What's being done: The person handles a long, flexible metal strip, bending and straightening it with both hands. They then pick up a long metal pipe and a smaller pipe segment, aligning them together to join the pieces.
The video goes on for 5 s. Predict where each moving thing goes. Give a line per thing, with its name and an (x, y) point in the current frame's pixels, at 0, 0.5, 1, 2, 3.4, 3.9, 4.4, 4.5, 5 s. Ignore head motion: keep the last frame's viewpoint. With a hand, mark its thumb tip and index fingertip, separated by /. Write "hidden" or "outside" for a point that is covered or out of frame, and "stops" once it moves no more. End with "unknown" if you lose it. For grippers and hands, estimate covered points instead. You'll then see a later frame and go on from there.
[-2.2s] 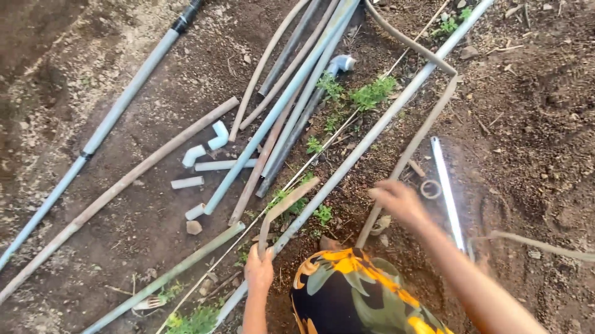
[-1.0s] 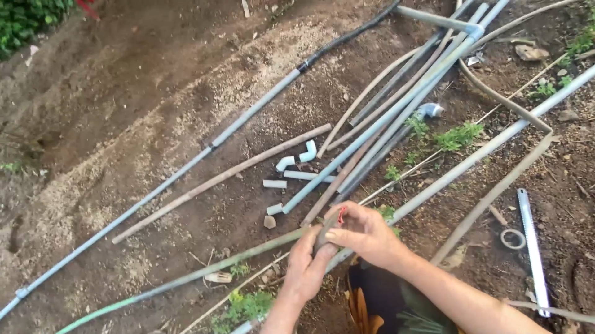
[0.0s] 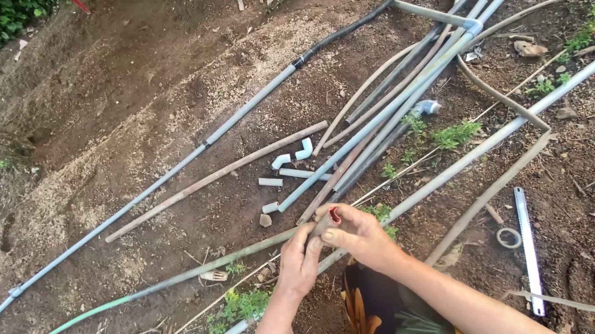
flattened tan hose with red-lined end: (321, 228) (323, 232) (322, 234) (320, 235) (296, 224) (278, 228) (272, 236) (275, 237) (347, 206)
long kinked tan hose: (531, 154) (531, 154) (531, 154) (531, 154) (408, 77) (450, 78) (433, 88) (424, 94) (419, 104)
left hand: (321, 238)/(326, 232) (322, 248)/(324, 236) (317, 244)/(325, 247) (320, 244)/(318, 236) (296, 235)/(292, 229) (277, 239)/(277, 236) (270, 248)/(269, 240) (273, 248)/(271, 235) (357, 212)/(344, 214)
right hand: (324, 234)/(318, 218) (324, 244)/(324, 232) (322, 245)/(325, 236) (372, 218)/(372, 216) (384, 156)/(383, 160) (406, 164)/(412, 167) (410, 164)/(414, 167) (406, 170)/(409, 172) (420, 179)/(420, 175)

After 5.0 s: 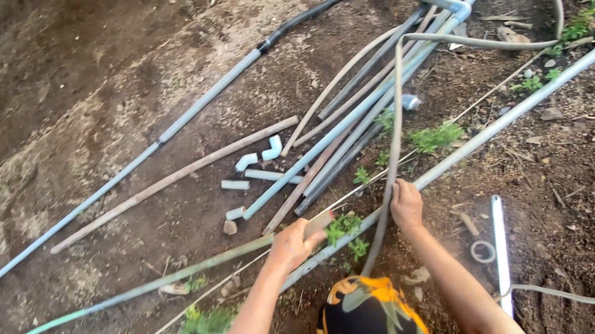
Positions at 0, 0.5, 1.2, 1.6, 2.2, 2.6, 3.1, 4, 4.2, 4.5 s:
flattened tan hose with red-lined end: (314, 226) (300, 208) (285, 188) (271, 203) (261, 213) (238, 202) (231, 255) (253, 248) stops
long kinked tan hose: (398, 102) (397, 102) (395, 94) (397, 115) (385, 130) stops
curved grey-brown pipe: (342, 72) (342, 72) (357, 66) (301, 103) (392, 89) (428, 57) (355, 69) (320, 94) (290, 89) (281, 92)
left hand: (325, 235)/(311, 235) (304, 173)/(293, 168) (303, 150)/(293, 162) (269, 197)/(256, 210) (269, 230)/(246, 214) (235, 227)/(232, 218) (233, 281)/(234, 251) (260, 277)/(260, 255) stops
right hand: (396, 187)/(397, 181) (396, 187)/(394, 182) (395, 185)/(393, 182) (404, 167)/(405, 165) (326, 173)/(337, 171) (299, 180)/(308, 181) (266, 222)/(259, 190) (235, 265)/(241, 244) (235, 284)/(234, 255) (236, 286)/(236, 263)

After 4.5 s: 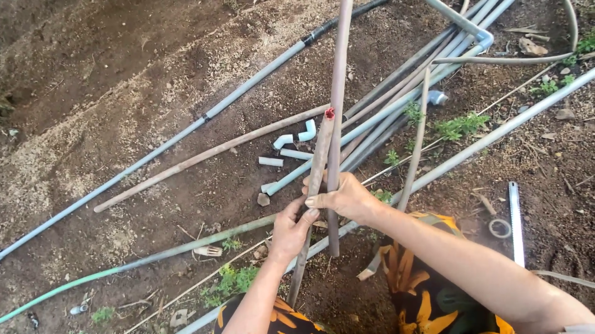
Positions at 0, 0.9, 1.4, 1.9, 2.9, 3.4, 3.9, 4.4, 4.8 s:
flattened tan hose with red-lined end: (315, 181) (316, 181) (316, 179) (319, 179) (319, 180) (319, 185) (322, 191) (322, 182) (319, 187)
curved grey-brown pipe: (339, 65) (351, 79) (369, 86) (373, 83) (365, 86) (359, 92) (358, 88) (340, 92) (337, 97)
left hand: (317, 210)/(314, 195) (320, 209)/(316, 203) (317, 208)/(306, 194) (317, 204)/(308, 191) (316, 196)/(318, 202) (317, 209)/(318, 199) (323, 215)/(321, 206) (322, 213)/(315, 199) (322, 214)/(316, 201)
right hand: (306, 206)/(305, 191) (306, 196)/(307, 188) (310, 194)/(311, 186) (314, 189)/(310, 174) (310, 187)/(315, 189) (306, 198)/(309, 191) (317, 211)/(318, 204) (319, 198)/(321, 191) (312, 206)/(309, 193)

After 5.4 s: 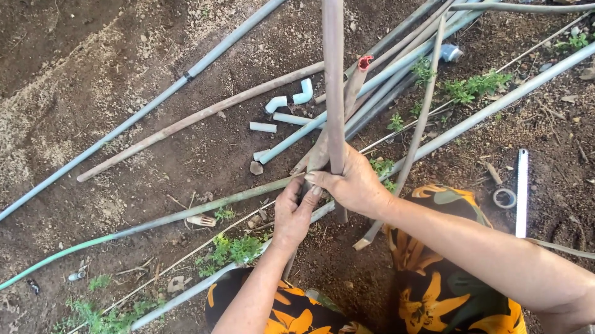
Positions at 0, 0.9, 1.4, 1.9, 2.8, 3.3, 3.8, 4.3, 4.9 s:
flattened tan hose with red-lined end: (318, 160) (309, 160) (314, 153) (321, 150) (335, 150) (333, 150) (343, 158) (339, 157) (330, 159)
curved grey-brown pipe: (334, 60) (318, 55) (346, 37) (345, 41) (362, 39) (443, 4) outside outside (513, 8)
left hand: (319, 185)/(318, 181) (311, 181)/(308, 175) (322, 170)/(316, 157) (332, 164)/(325, 152) (342, 157)/(345, 160) (335, 158)/(334, 160) (352, 168)/(349, 167) (344, 166)/(345, 164) (341, 169)/(332, 159)
right hand: (309, 176)/(314, 162) (318, 149)/(324, 130) (312, 149)/(322, 134) (312, 156)/(323, 141) (333, 149)/(337, 143) (392, 55)/(390, 65) outside outside/(459, 21) outside/(456, 24)

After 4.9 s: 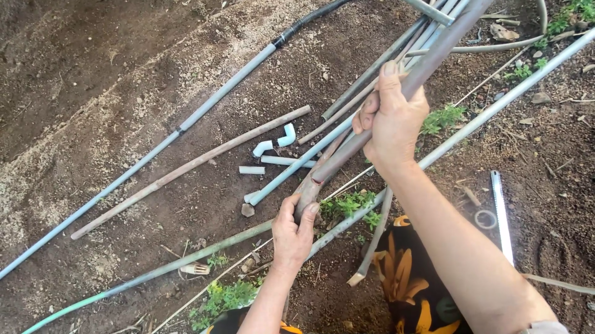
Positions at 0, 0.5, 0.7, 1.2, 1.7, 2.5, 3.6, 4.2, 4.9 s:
flattened tan hose with red-lined end: (306, 199) (308, 203) (309, 207) (305, 208) (296, 200) (298, 204) (302, 206) (286, 196) (310, 202)
curved grey-brown pipe: (421, 71) (406, 71) (403, 72) (373, 81) (382, 84) (384, 86) (346, 82) (318, 83) (390, 70)
left hand: (316, 207)/(308, 198) (317, 212)/(308, 204) (319, 215)/(304, 205) (319, 213)/(305, 202) (311, 211)/(299, 200) (309, 205)/(306, 196) (310, 206)/(307, 194) (296, 202)/(289, 188) (323, 205)/(314, 190)
right hand: (389, 64)/(383, 84) (372, 66)/(371, 89) (372, 70)/(372, 84) (329, 96)/(336, 105) (341, 93)/(346, 104) (354, 86)/(347, 107) (308, 122)/(311, 137) (275, 157)/(277, 168) (340, 109)/(349, 119)

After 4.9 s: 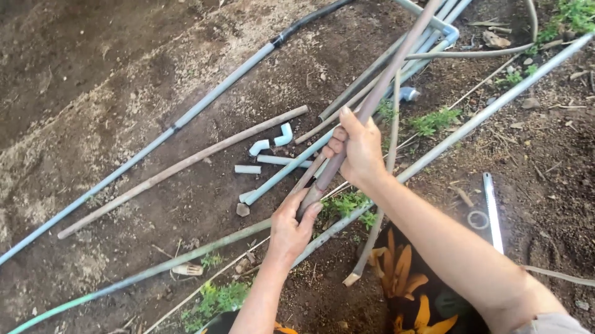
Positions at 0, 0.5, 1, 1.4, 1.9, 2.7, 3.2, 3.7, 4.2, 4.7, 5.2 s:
flattened tan hose with red-lined end: (310, 201) (310, 219) (317, 226) (301, 209) (307, 196) (307, 192) (309, 194) (314, 187) (306, 179) (312, 173) (304, 177)
curved grey-brown pipe: (392, 71) (378, 83) (407, 79) (392, 72) (384, 58) (388, 62) (374, 62) (333, 54) (322, 32) (380, 14) (328, 15)
left hand: (322, 205)/(314, 189) (325, 238)/(315, 235) (333, 262)/(320, 241) (316, 235)/(310, 227) (319, 229)/(314, 225) (302, 216)/(299, 206) (307, 219)/(309, 222) (323, 223)/(317, 221) (307, 220)/(302, 200) (300, 216)/(298, 207) (302, 218)/(308, 218)
right hand: (342, 109)/(351, 119) (343, 107)/(346, 117) (376, 94)/(372, 112) (346, 118)/(348, 118) (296, 215)/(297, 199) (294, 208)/(296, 200) (296, 213)/(302, 200) (293, 214)/(303, 206) (300, 201)/(301, 197) (290, 195)/(303, 197) (299, 200)/(304, 198)

